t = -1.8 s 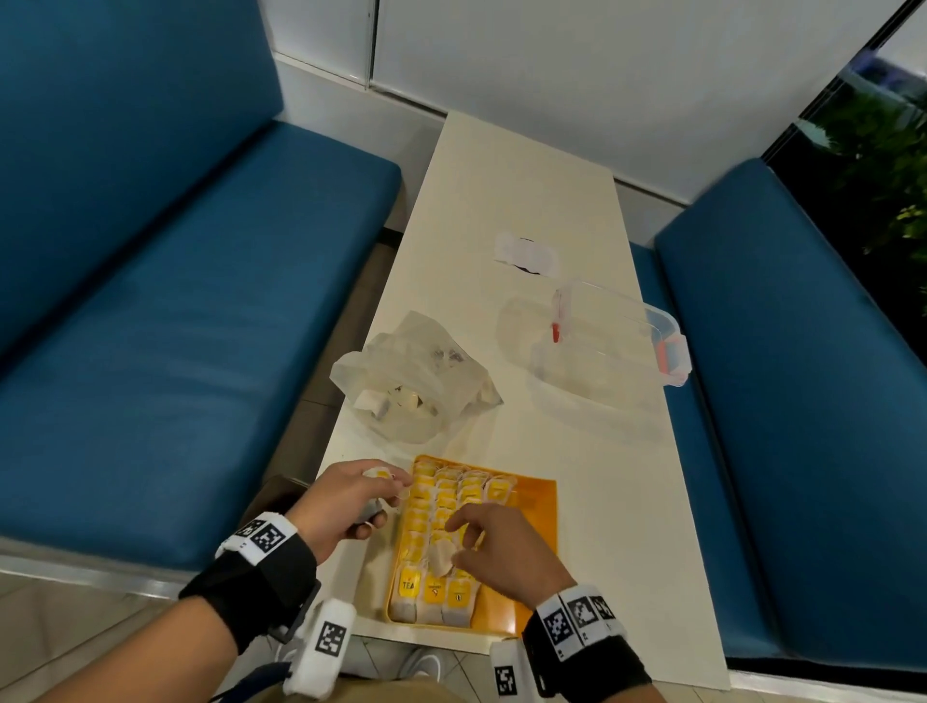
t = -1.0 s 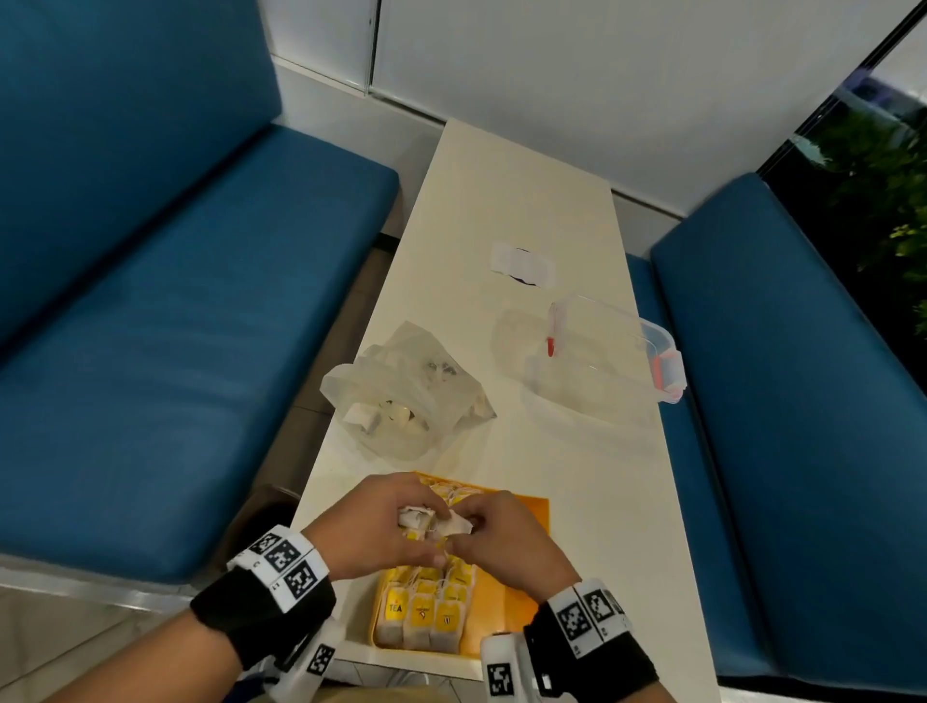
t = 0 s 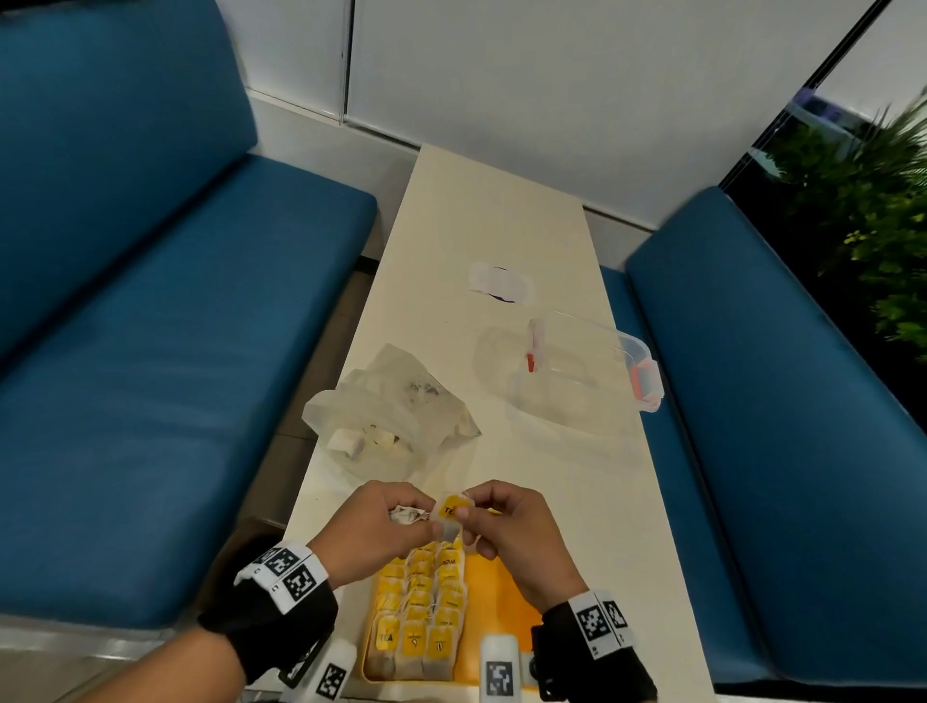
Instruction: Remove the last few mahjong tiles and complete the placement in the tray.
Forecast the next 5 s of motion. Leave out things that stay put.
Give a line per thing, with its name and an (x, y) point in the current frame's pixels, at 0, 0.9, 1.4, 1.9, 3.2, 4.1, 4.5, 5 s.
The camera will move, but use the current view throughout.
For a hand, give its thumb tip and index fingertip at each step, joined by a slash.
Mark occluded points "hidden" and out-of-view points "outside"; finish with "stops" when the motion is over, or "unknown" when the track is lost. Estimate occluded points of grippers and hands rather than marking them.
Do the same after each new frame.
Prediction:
handful of white and yellow tiles: (408, 515) (373, 522) (374, 523) (371, 526) (391, 551) (391, 510) (430, 499) (415, 486)
white tile with yellow face: (453, 512) (475, 546) stops
white tile with yellow face: hidden hidden hidden hidden (421, 511) (469, 489) (458, 498) (482, 495)
left hand: (444, 523)/(445, 516) (399, 538)/(389, 513) (400, 539)/(389, 515) (400, 541)/(387, 528) (438, 533)/(463, 483) (428, 505)/(428, 498) (470, 522)/(461, 509) (448, 506)/(450, 477)
right hand: (459, 511)/(461, 512) (491, 556)/(482, 550) (483, 548)/(476, 538) (467, 589)/(464, 591) (449, 500)/(439, 498) (478, 484)/(477, 491) (466, 494)/(470, 495) (492, 495)/(496, 501)

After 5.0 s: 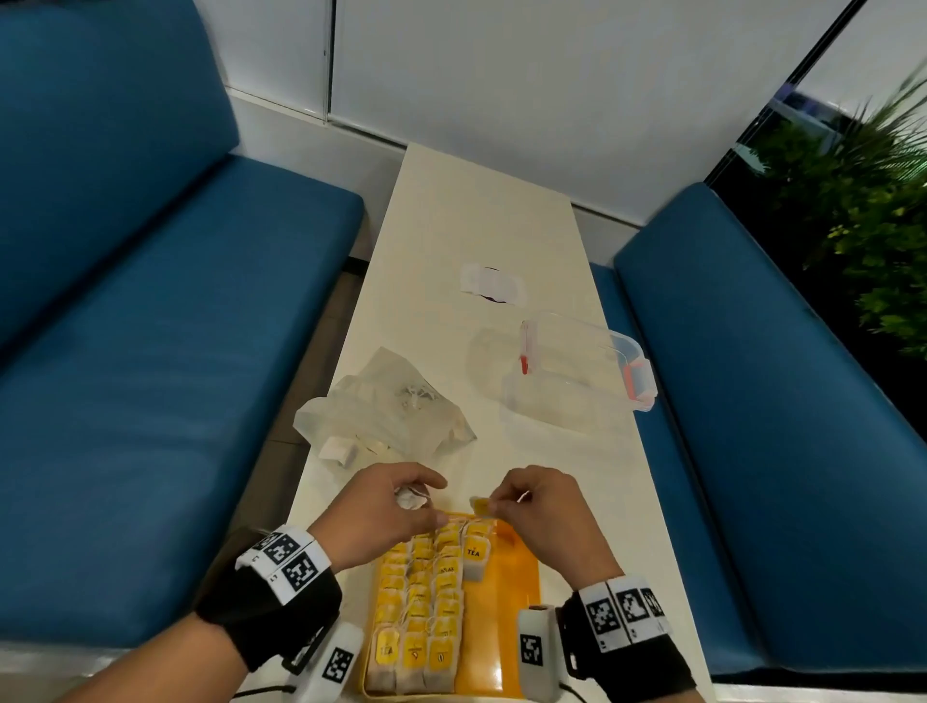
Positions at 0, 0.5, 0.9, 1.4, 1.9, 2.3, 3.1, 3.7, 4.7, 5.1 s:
handful of white and yellow tiles: (411, 497) (435, 501) (390, 521) (381, 543) (382, 541) (387, 531) (392, 534) (395, 528) (411, 515) hidden
white tile with yellow face: (481, 506) (473, 497) (492, 558) (476, 570) (475, 559) (478, 561) (478, 561) (478, 561) (478, 561) hidden
white tile with yellow face: hidden hidden hidden hidden hidden hidden (436, 504) (482, 459) (491, 507) (487, 580)
left hand: (446, 517)/(448, 487) (474, 512)/(471, 508) (416, 538)/(420, 524) (401, 564)/(410, 531) (407, 562)/(409, 536) (414, 461)/(432, 506) (441, 504)/(437, 502) (432, 503)/(430, 484) (454, 527)/(451, 513) (401, 579)/(385, 546)
right hand: (490, 504)/(494, 510) (481, 503)/(481, 506) (507, 565)/(502, 563) (482, 577)/(487, 577) (486, 562)/(485, 557) (475, 520)/(477, 509) (449, 504)/(452, 500) (483, 477)/(491, 479) (499, 513)/(502, 520) (510, 575)/(504, 576)

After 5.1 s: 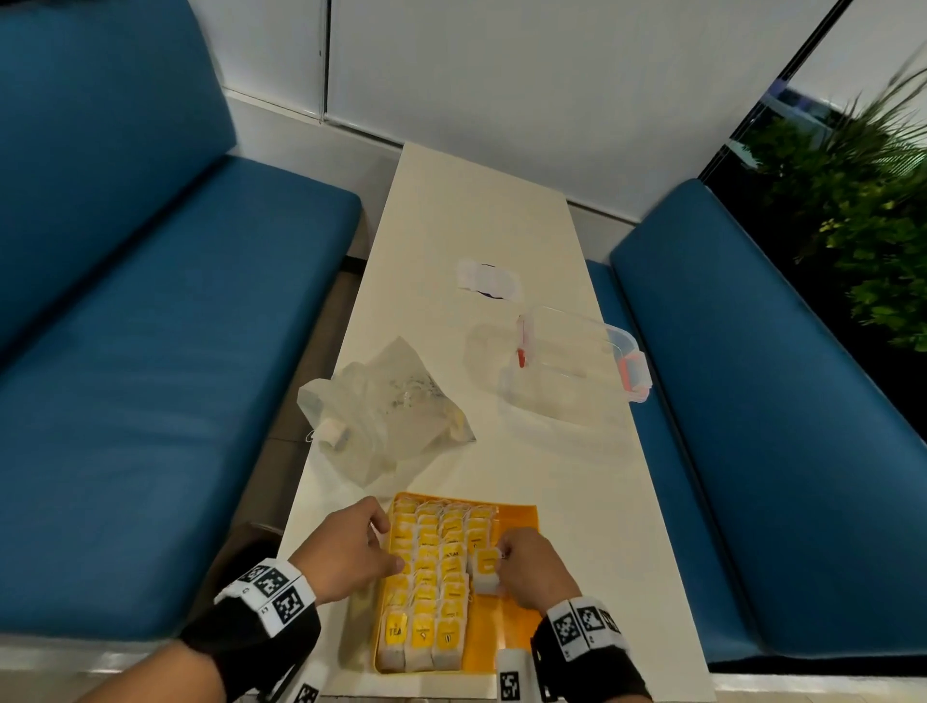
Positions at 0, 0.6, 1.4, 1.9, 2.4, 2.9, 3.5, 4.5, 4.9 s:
handful of white and yellow tiles: hidden hidden (381, 547) (398, 528) (401, 515) (402, 505) (417, 515) hidden hidden
white tile with yellow face: hidden hidden hidden (403, 542) (411, 533) (458, 523) (463, 508) (479, 588) (478, 584)
left hand: (403, 565)/(386, 534) (402, 567)/(390, 528) (403, 474)/(417, 519) (408, 466)/(433, 499) (410, 466)/(432, 489) (439, 514)/(444, 486) (457, 531)/(457, 519) (399, 579)/(391, 536) (398, 580)/(391, 535)
right hand: (508, 561)/(502, 562) (488, 566)/(493, 556) (429, 533)/(427, 522) (400, 543)/(396, 539) (418, 532)/(417, 527) (467, 518)/(470, 517) (474, 508)/(473, 511) (482, 600)/(487, 582) (475, 589)/(490, 565)

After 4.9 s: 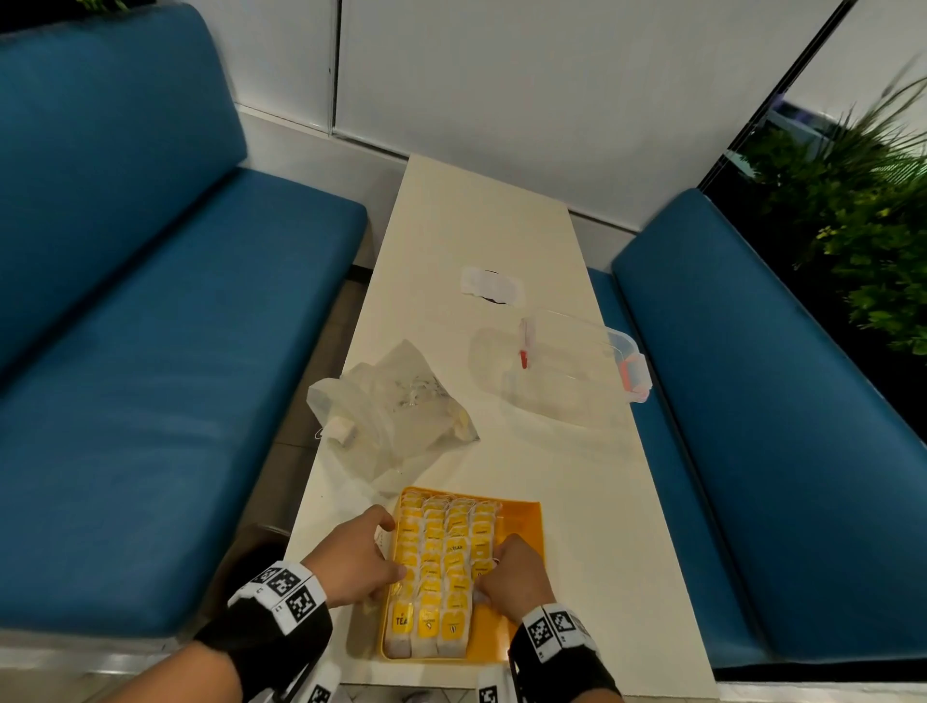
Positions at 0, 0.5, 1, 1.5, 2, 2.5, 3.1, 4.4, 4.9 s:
translucent plastic bag: (392, 416) (392, 416) (392, 416) (392, 416) (392, 416) (392, 416) (392, 416) (387, 416) (383, 392)
white tile with yellow face: hidden hidden hidden (420, 518) (453, 499) (487, 509) (485, 592) hidden hidden
left hand: (404, 571)/(397, 528) (410, 553)/(395, 526) (422, 456)/(437, 484) (425, 458)/(448, 465) (450, 507)/(452, 509) (428, 517)/(418, 518) (407, 568)/(394, 539) (322, 447)/(314, 450) (351, 435)/(355, 428)
right hand: (480, 582)/(494, 559) (482, 559)/(500, 536) (388, 551)/(392, 524) (415, 524)/(418, 517) (457, 501)/(463, 498) (497, 506)/(496, 510) (499, 583)/(490, 575) (396, 464)/(429, 448) (386, 434)/(378, 409)

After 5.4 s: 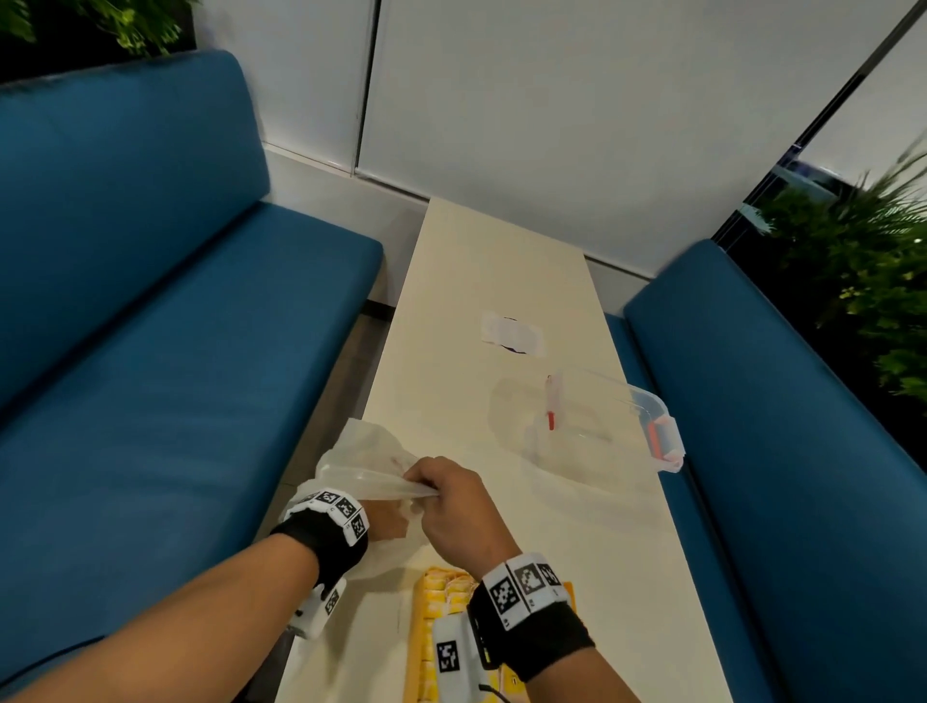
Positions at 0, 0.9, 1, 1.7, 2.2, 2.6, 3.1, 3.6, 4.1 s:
translucent plastic bag: (368, 478) (390, 479) (390, 479) (392, 479) (411, 464) (409, 457) (410, 491) stops
handful of white and yellow tiles: hidden hidden hidden (432, 511) (440, 485) (434, 497) (434, 560) (449, 579) (423, 595)
white tile with yellow face: hidden hidden hidden hidden hidden hidden hidden (501, 579) (522, 581)
left hand: (403, 513)/(398, 503) (414, 465)/(422, 485) (426, 472)/(427, 488) (431, 514)/(430, 489) (461, 486)/(458, 483) (451, 479)/(448, 472) (455, 554)/(452, 536) (470, 579)/(472, 559) (455, 600)/(442, 574)
right hand: (425, 500)/(402, 490) (458, 494)/(432, 483) (459, 495)/(433, 482) (466, 482)/(450, 469) (492, 463)/(478, 444) (494, 454)/(480, 436) (494, 535)/(482, 486) (500, 563)/(507, 561) (544, 580)/(536, 578)

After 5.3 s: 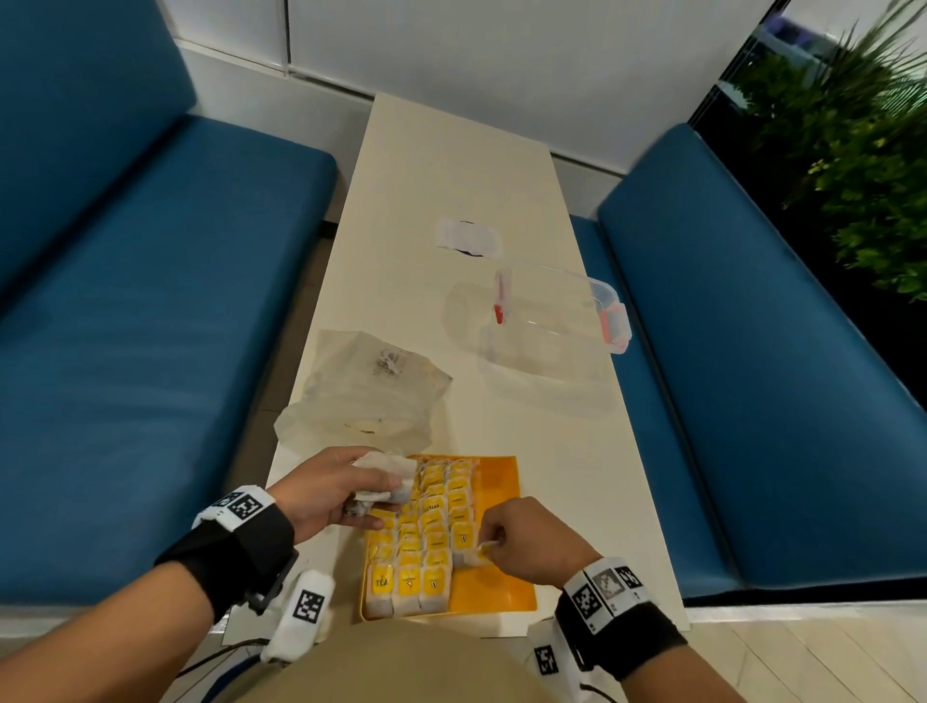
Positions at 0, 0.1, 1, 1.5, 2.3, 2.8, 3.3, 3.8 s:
handful of white and yellow tiles: (382, 481) (382, 483) (385, 486) (382, 486) (388, 456) (380, 474) (376, 489) (374, 503)
white tile with yellow face: (485, 548) (479, 567) (461, 556) (462, 546) stops
white tile with yellow face: hidden hidden hidden hidden (453, 451) (477, 475) (488, 522) (473, 566)
left hand: (400, 482)/(405, 469) (401, 485)/(406, 472) (402, 490)/(405, 476) (401, 491)/(404, 478) (415, 452)/(419, 444) (407, 473)/(409, 466) (403, 490)/(403, 480) (400, 507)/(400, 500)
right hand: (493, 544)/(481, 546) (493, 553)/(476, 553) (474, 536)/(469, 507) (459, 547)/(462, 526) (461, 458)/(479, 461) (473, 471)/(482, 478) (477, 530)/(488, 522) (491, 559)/(485, 557)

